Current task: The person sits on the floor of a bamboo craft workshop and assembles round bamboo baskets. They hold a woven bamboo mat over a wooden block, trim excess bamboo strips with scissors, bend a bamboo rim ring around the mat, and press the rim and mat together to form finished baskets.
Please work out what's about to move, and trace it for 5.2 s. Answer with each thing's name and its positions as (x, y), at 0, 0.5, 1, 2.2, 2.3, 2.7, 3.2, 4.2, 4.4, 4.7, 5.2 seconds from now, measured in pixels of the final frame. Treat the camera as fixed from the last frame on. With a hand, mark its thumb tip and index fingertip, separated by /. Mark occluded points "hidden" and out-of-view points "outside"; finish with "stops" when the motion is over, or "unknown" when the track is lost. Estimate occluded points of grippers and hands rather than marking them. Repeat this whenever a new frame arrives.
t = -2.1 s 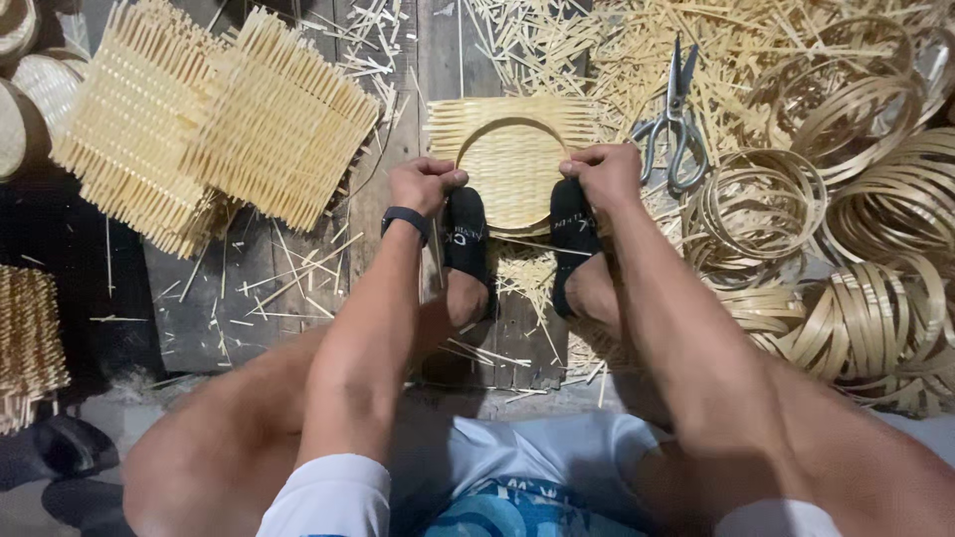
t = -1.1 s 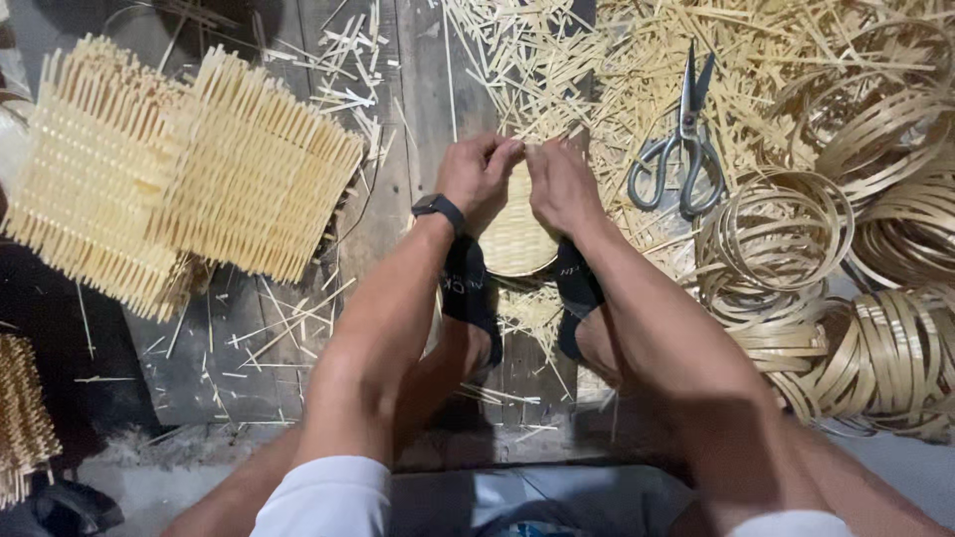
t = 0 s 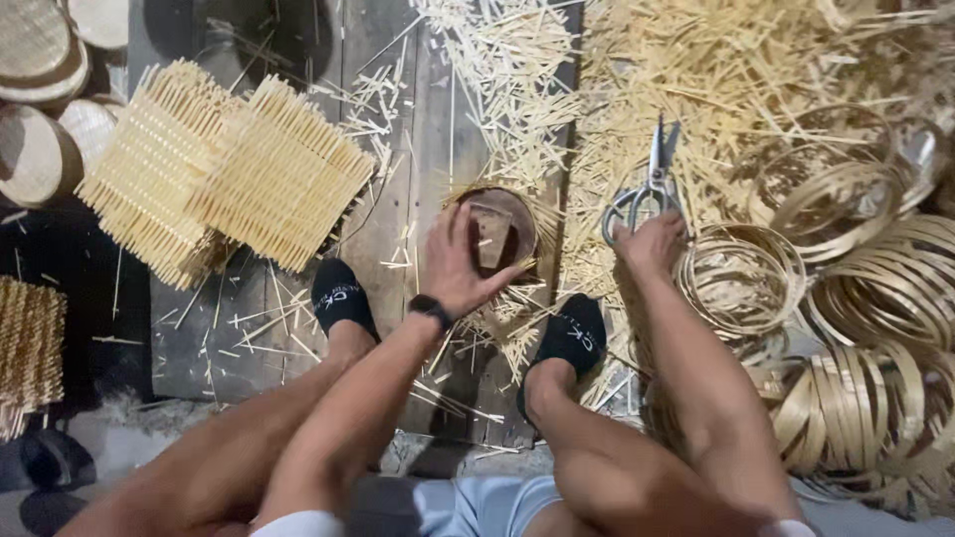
large metal scissors: (654, 186) (628, 242) (593, 255) (586, 243) (593, 244) (581, 238) (585, 235) (588, 227) (597, 229) (590, 229) (599, 232)
round wooden mold block: (494, 234) (501, 232) (499, 231) (510, 245) (513, 246) (517, 243) (516, 234) (527, 233) (522, 239) stops
left hand: (511, 273)/(469, 213) (511, 264)/(513, 203) (507, 260)/(497, 210) (516, 275)/(511, 210) (527, 271)/(506, 199) (536, 273)/(525, 213) (530, 270)/(514, 202) (536, 281)/(548, 229) (525, 278)/(547, 239) (539, 276)/(533, 214) (536, 264)/(495, 200)
right hand: (616, 224)/(674, 212) (605, 261)/(607, 270) (569, 276)/(585, 290) (610, 265)/(624, 253) (596, 261)/(620, 248) (599, 264)/(629, 246) (604, 268)/(625, 267) (611, 255)/(633, 236) (608, 253)/(636, 237) (620, 253)/(632, 247) (619, 250)/(641, 248)

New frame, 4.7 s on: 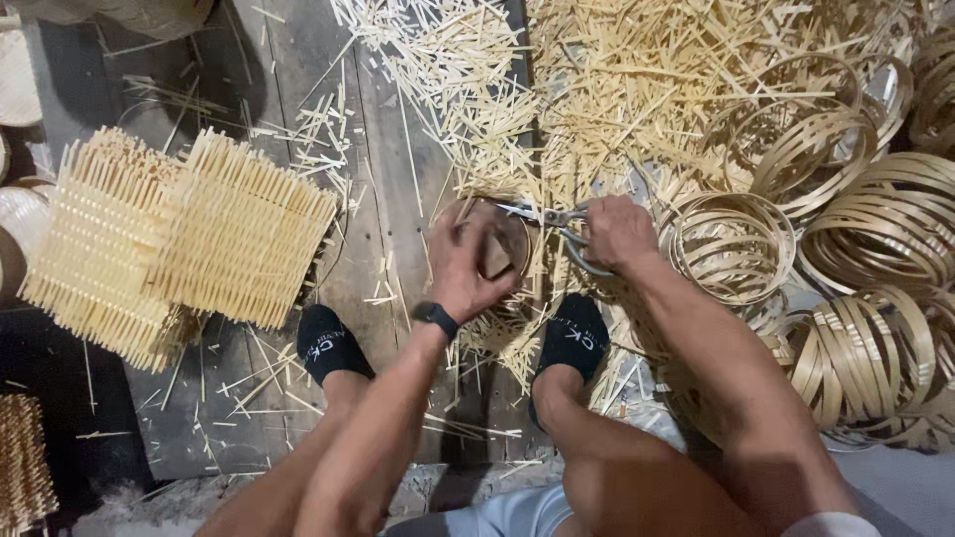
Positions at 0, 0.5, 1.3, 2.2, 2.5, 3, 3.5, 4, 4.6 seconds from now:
large metal scissors: (552, 218) (562, 220) (596, 203) (607, 257) (597, 238) (566, 256) (558, 267) (616, 241) (638, 237)
round wooden mold block: (486, 246) (479, 244) (491, 252) (506, 257) stops
left hand: (510, 277)/(492, 216) (505, 266)/(450, 210) (494, 287)/(489, 212) (546, 183)/(526, 168) (603, 260)/(598, 252) (574, 275)/(564, 281) (568, 321)/(555, 317) (518, 244)/(519, 229) (608, 283)/(596, 247)
right hand: (587, 236)/(597, 227) (585, 234)/(606, 228) (597, 227)/(618, 229) (601, 312)/(564, 299) (602, 288)/(633, 251) (604, 282)/(615, 253) (593, 296)/(602, 271) (598, 287)/(615, 266) (638, 289)/(588, 252)

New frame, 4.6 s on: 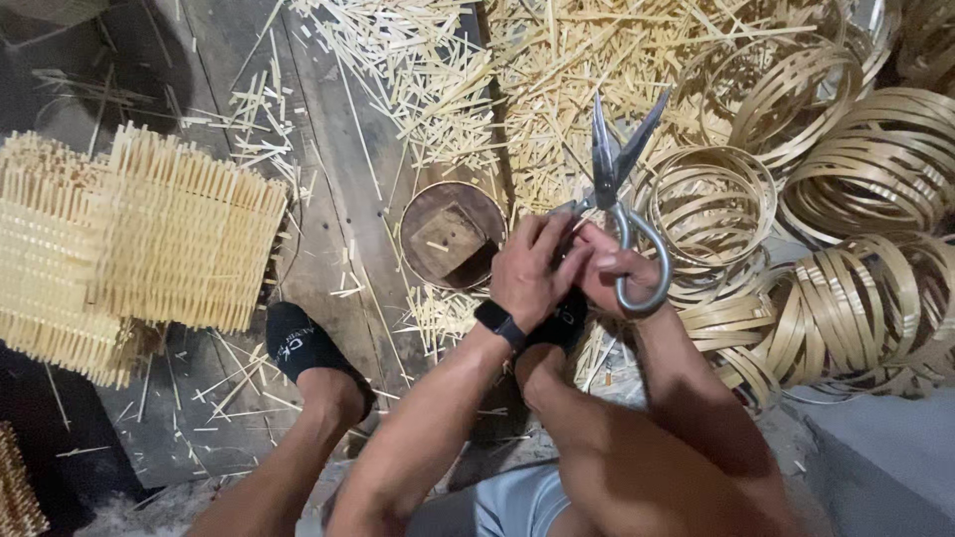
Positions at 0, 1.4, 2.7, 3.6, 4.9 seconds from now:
large metal scissors: (609, 201) (584, 177) stops
round wooden mold block: (451, 236) (451, 236) (452, 262) (456, 268) hidden
left hand: (580, 254)/(565, 216) (455, 185)/(448, 183) (438, 259)/(430, 249) (407, 191)/(432, 210) (443, 307)/(447, 270)
right hand: (610, 258)/(558, 221) (509, 223)/(516, 221) (493, 257)/(502, 229) (537, 252)/(514, 213) (484, 222)/(485, 212)

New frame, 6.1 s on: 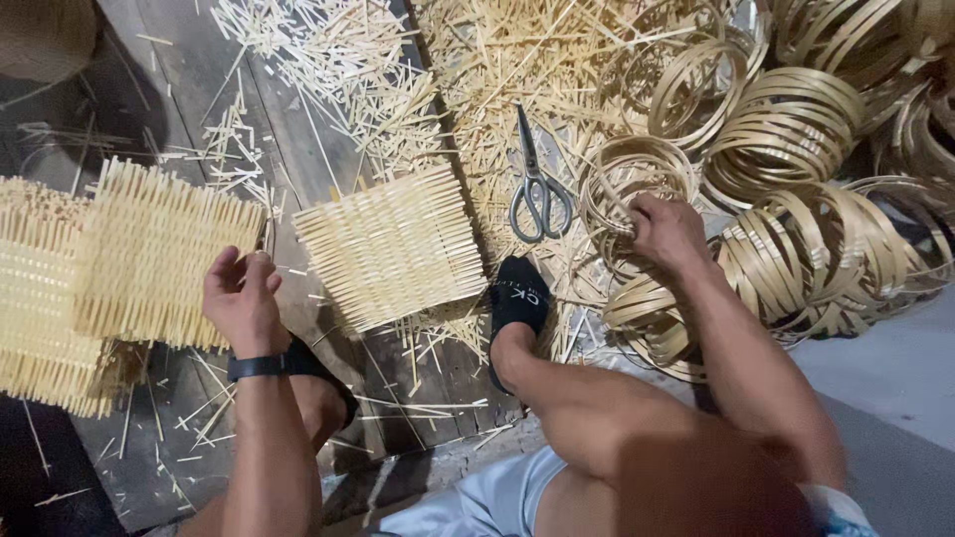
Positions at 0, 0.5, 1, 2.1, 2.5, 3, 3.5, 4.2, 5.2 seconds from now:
woven bamboo mat: (391, 248) (391, 248) (391, 248) (391, 248) (391, 248) (391, 248) (391, 248) (382, 229) (389, 238)
bamboo rim ring: (634, 194) (615, 186) (499, 327) (410, 274) (398, 231) (399, 232) (401, 234) (403, 234) (404, 244)
left hand: (258, 257)/(235, 251) (459, 226)/(441, 180) (373, 208)/(447, 248) (328, 209)/(332, 236) (336, 230)/(333, 225) (350, 248)/(341, 246) (358, 246)/(344, 242) (374, 194)/(369, 178) (367, 185)/(379, 196)
right hand: (633, 215)/(630, 215) (687, 164)/(678, 179) (437, 267)/(446, 242) (434, 189)/(422, 213) (445, 206)/(445, 190) (440, 213)/(444, 198) (441, 210)/(446, 199) (405, 291)/(390, 233) (395, 176)/(412, 199)

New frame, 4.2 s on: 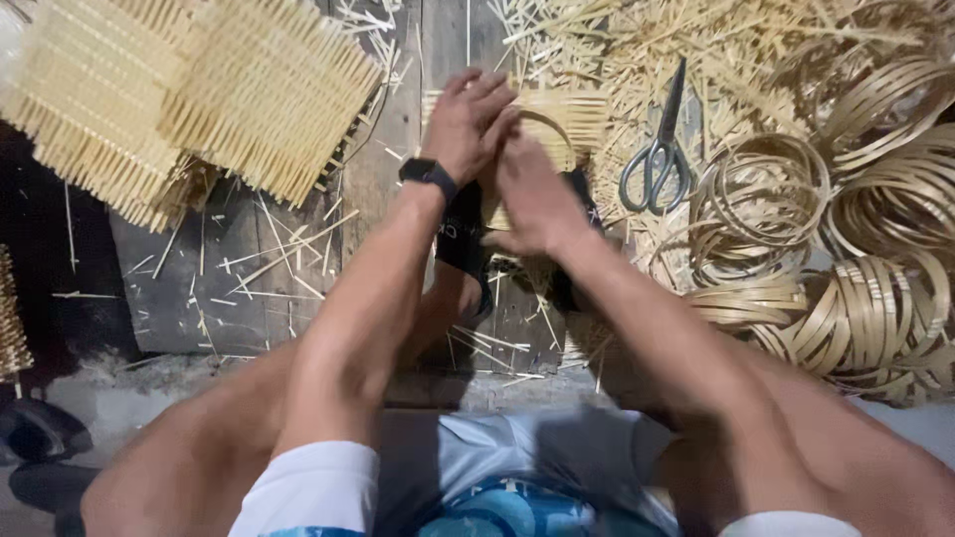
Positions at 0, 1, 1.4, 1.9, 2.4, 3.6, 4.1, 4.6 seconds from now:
large metal scissors: (662, 143) (662, 143) (662, 143) (653, 142) (627, 169) (608, 146) (594, 141) (592, 141)
woven bamboo mat: (522, 157) (519, 163) (579, 147) hidden hidden hidden hidden hidden
bamboo rim ring: (522, 167) (513, 177) (563, 140) hidden hidden hidden hidden hidden
left hand: (511, 113)/(510, 93) (504, 99)/(505, 115) (526, 179)/(539, 142) (543, 200)/(490, 132) (531, 202)/(529, 114) (552, 182)/(514, 107) (541, 188)/(551, 129) (541, 191)/(520, 114)
right hand: (502, 227)/(508, 161) (534, 101)/(537, 132) (749, 175)/(759, 177) (627, 184)/(671, 163) (620, 196)/(652, 178) (620, 170)/(637, 154) (610, 172)/(631, 144) (623, 163)/(631, 158)

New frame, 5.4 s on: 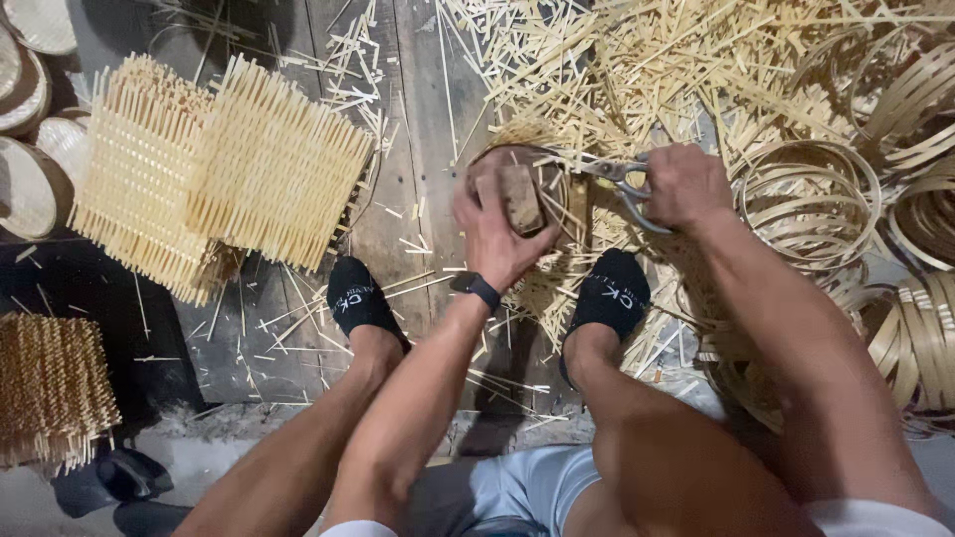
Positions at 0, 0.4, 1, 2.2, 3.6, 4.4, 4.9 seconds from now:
large metal scissors: (612, 172) (610, 173) (599, 178) (686, 118) stops
round wooden mold block: (516, 195) (518, 196) (525, 200) (541, 217) (556, 225) (596, 219) (515, 208)
woven bamboo mat: hidden hidden hidden hidden (540, 214) (413, 6) hidden
bamboo rim ring: hidden hidden hidden (542, 211) (542, 215) (413, 6) hidden
left hand: (547, 228)/(494, 157) (542, 226)/(493, 162) (524, 243)/(535, 165) (527, 158)/(521, 158) (541, 242)/(525, 204) (402, 101)/(416, 107) (461, 171)/(461, 170)
right hand: (634, 192)/(656, 187) (636, 189)/(652, 179) (620, 197)/(650, 167) (582, 198)/(586, 200) (547, 249)/(566, 218) (628, 231)/(615, 197) (554, 207)/(548, 203)

